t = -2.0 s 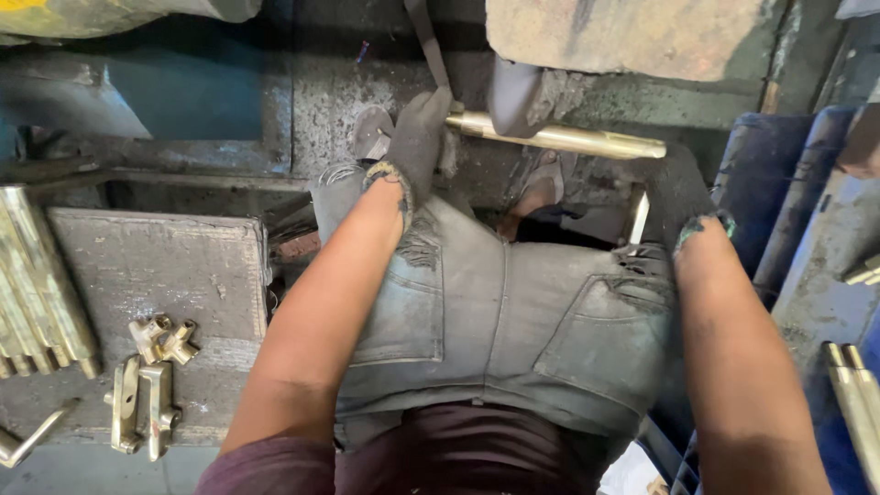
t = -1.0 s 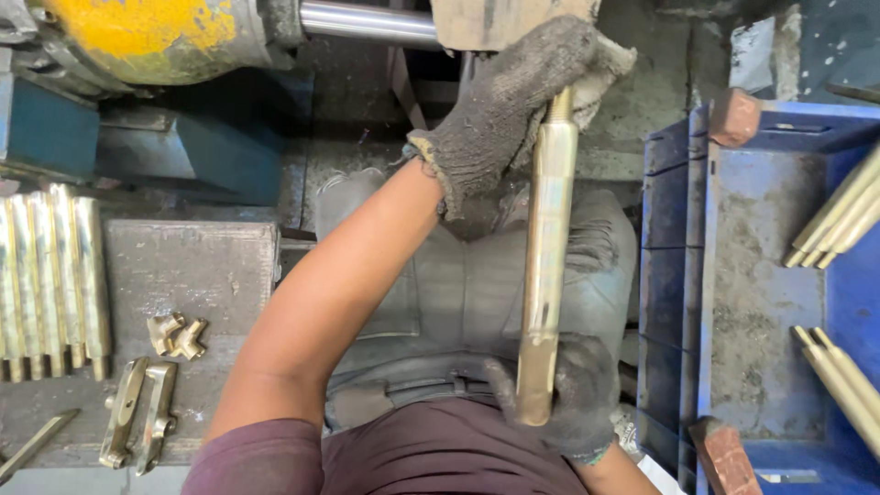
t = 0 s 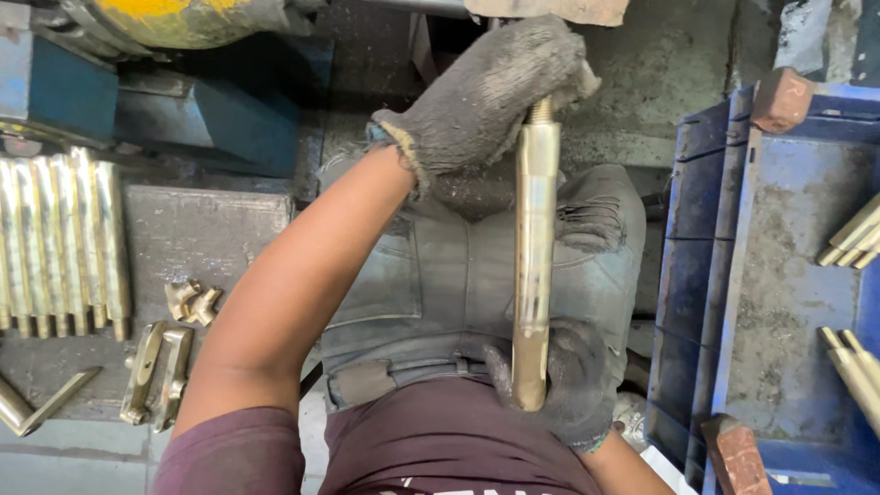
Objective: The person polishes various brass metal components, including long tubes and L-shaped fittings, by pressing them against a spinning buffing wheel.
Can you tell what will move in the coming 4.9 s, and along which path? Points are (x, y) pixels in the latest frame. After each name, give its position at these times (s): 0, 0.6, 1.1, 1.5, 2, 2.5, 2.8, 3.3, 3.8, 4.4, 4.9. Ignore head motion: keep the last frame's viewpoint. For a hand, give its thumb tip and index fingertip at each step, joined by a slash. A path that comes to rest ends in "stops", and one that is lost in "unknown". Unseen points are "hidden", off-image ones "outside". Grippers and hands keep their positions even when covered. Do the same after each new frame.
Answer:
L-shaped brass tube: (533, 254) (543, 254) (541, 259) (536, 245) (538, 151) (547, 150) (541, 141) (468, 169) (396, 154) (418, 146) (408, 140)
reddish-brown polishing compound bar: (781, 100) (781, 100) (781, 100) (781, 100) (781, 100) (781, 100) (781, 100) (781, 100) (717, 76) (476, 133) (505, 106)
left hand: (553, 82)/(567, 95) (584, 101)/(609, 69) (583, 115)/(607, 86) (535, 78)/(531, 74) (437, 101)/(451, 123) (451, 104)/(460, 121) (448, 97)/(459, 116) (350, 161)/(354, 144) (284, 149)/(297, 166) (329, 137)/(328, 154) (320, 127)/(322, 144)
right hand: (491, 344)/(531, 329) (484, 354)/(515, 340) (480, 357)/(507, 348) (539, 332)/(568, 313) (609, 161)/(612, 153) (595, 179)/(602, 169) (591, 167)/(590, 157) (560, 199)/(573, 144) (668, 98)/(727, 61) (463, 159)/(453, 159) (462, 140)/(451, 126)

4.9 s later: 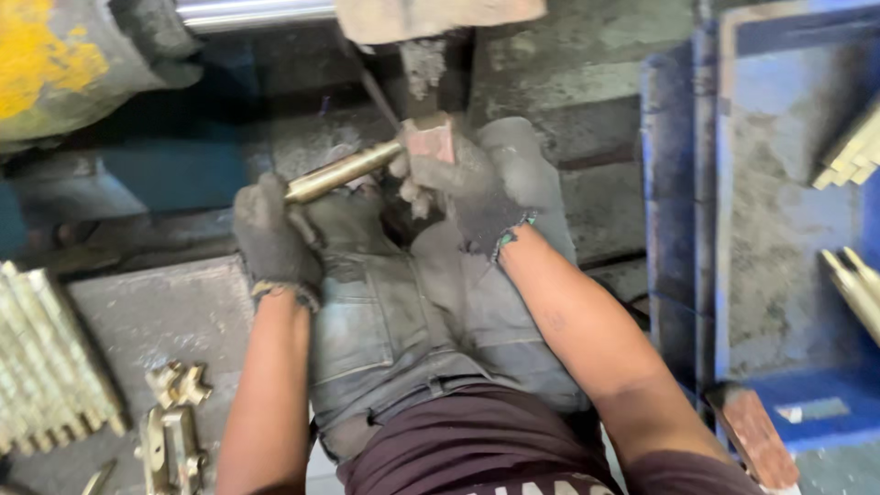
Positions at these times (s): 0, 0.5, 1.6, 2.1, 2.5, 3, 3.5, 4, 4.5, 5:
L-shaped brass tube: (366, 162) (363, 165) (431, 138) (425, 137) (423, 142) (417, 138) (411, 140) (409, 143) (407, 143) (398, 147)
reddish-brown polishing compound bar: (430, 146) outside (733, 57) stops
left hand: (269, 174)/(277, 188) (262, 180)/(270, 192) (309, 121)/(334, 130) (307, 115)/(325, 121) (305, 115)/(319, 118) (289, 110)/(312, 134) (289, 121)/(306, 125) (277, 119)/(301, 123) (281, 122)/(303, 131) (261, 117)/(282, 130)
right hand: (417, 158)/(406, 141) (647, 3)/outside (495, 146)/(504, 131) (492, 151)/(489, 150) (489, 157)/(490, 144) (490, 150)/(503, 134) (478, 159)/(482, 160) (481, 155)/(492, 138) (479, 161)/(476, 162) (474, 156)/(490, 136)

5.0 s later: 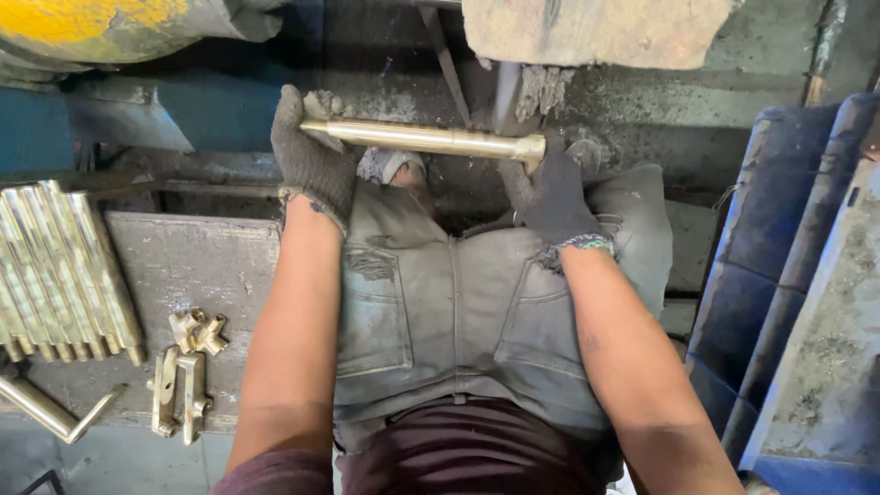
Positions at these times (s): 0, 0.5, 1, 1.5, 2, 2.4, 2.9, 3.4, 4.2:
L-shaped brass tube: (426, 139) (425, 135) (430, 145) (419, 133) (414, 134) (414, 132) (412, 134) (413, 127) (406, 216)
left hand: (284, 89)/(305, 107) (280, 98)/(306, 111) (265, 96)/(297, 114) (278, 90)/(306, 100) (277, 87)/(302, 104) (273, 82)/(297, 99) (268, 80)/(291, 94) (277, 88)/(301, 98) (309, 277)/(306, 251)
right hand: (506, 159)/(527, 139) (502, 166)/(498, 168) (507, 168)/(519, 146) (487, 162)/(494, 157) (484, 170)/(486, 176) (483, 160)/(494, 155) (483, 173)/(485, 182) (482, 159)/(485, 169) (473, 167)/(467, 168)

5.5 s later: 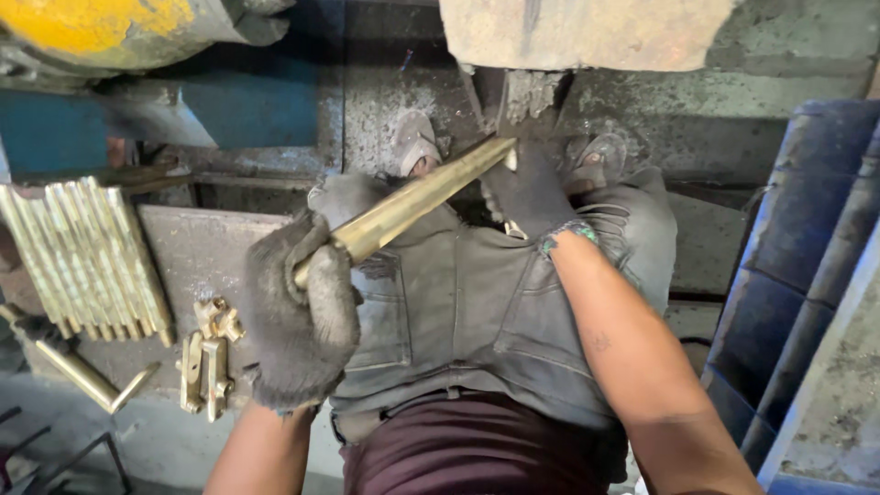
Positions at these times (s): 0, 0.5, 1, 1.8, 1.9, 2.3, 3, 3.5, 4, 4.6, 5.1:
L-shaped brass tube: (418, 201) (431, 184) (428, 236) (462, 185) (456, 199) (458, 198) (454, 210) (485, 160) (494, 400) (457, 480) (404, 384)
left hand: (326, 256)/(316, 231) (353, 210)/(341, 191) (350, 319)/(339, 290) (416, 231)/(403, 212) (412, 266)/(395, 243) (429, 251)/(404, 220) (428, 263)/(412, 240) (464, 178)/(446, 172) outside outside outside
right hand: (482, 162)/(486, 168) (491, 163)/(491, 164) (480, 187)/(480, 181) (502, 161)/(517, 149) (501, 166)/(520, 148) (500, 164)/(517, 150) (504, 168)/(524, 161) (512, 145)/(530, 126) (506, 190)/(550, 205) (450, 262)/(473, 278) (498, 248)/(530, 242)

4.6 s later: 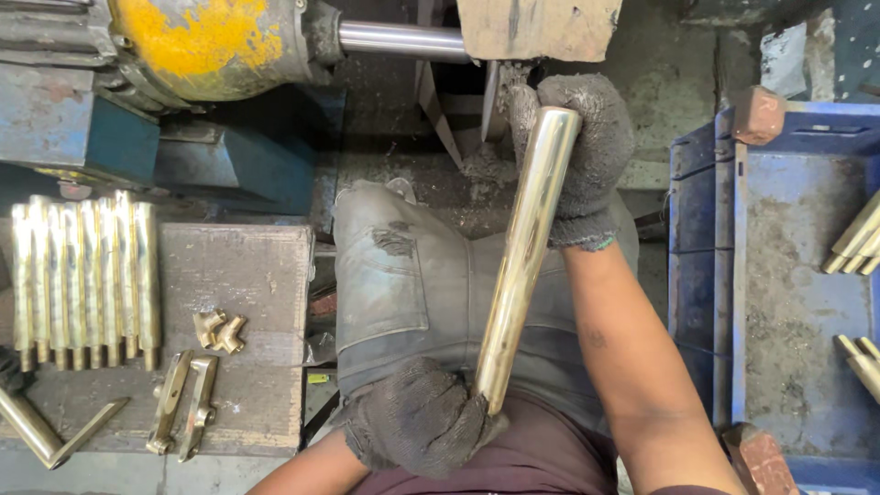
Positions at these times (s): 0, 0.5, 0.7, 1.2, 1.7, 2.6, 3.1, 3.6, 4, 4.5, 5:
L-shaped brass tube: (525, 258) (474, 223) (437, 172) (430, 143) (529, 176) (516, 197) (508, 209) (564, 280) (516, 154) (562, 107) (574, 121)
reddish-brown polishing compound bar: (758, 115) (758, 115) (758, 115) (758, 115) (758, 115) (758, 115) (758, 115) (758, 115) (758, 115) (710, 87) (531, 133)
left hand: (498, 413)/(478, 404) (370, 334)/(374, 342) (309, 180)/(312, 171) (324, 118)/(326, 131) (396, 189)/(408, 184) (458, 191)/(455, 131) (482, 223)/(496, 172) (481, 253)/(508, 217) (444, 176)/(434, 156) (506, 131)/(496, 108) (517, 142)/(518, 130)
right hand: (529, 99)/(549, 94) (541, 132)/(562, 127) (510, 177)/(517, 160) (491, 165)/(493, 166) (560, 191)/(561, 185) (398, 222)/(395, 200) (382, 241)/(373, 217) (566, 318)/(547, 288) (766, 19)/(817, 17) (706, 75)/(709, 70) (529, 126)/(521, 144)

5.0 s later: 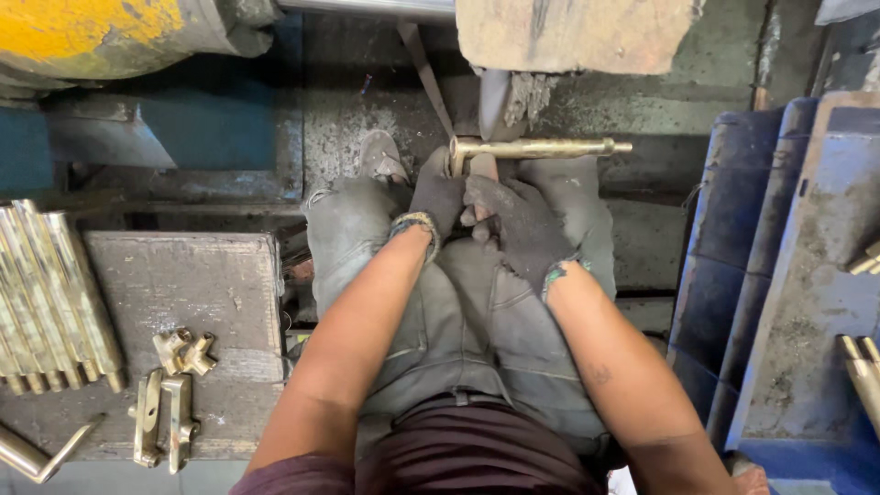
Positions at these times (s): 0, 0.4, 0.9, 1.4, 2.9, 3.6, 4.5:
L-shaped brass tube: (539, 147) (532, 143) (526, 146) (506, 141) (586, 157) (589, 154) (574, 157)
reddish-brown polishing compound bar: (484, 179) (482, 167) (722, 154) (769, 65) (828, 119) stops
left hand: (472, 172)/(474, 156) (466, 167)/(466, 155) (466, 180)/(460, 154) (456, 175)/(447, 154) (505, 177)/(501, 168) (505, 177)/(499, 165) (492, 177)/(489, 166)
right hand: (477, 184)/(470, 199) (481, 164)/(470, 185) (686, 150)/(746, 125) (729, 66)/(804, 53) (684, 145)/(659, 153) (688, 141)/(662, 148) (672, 143)/(643, 150)

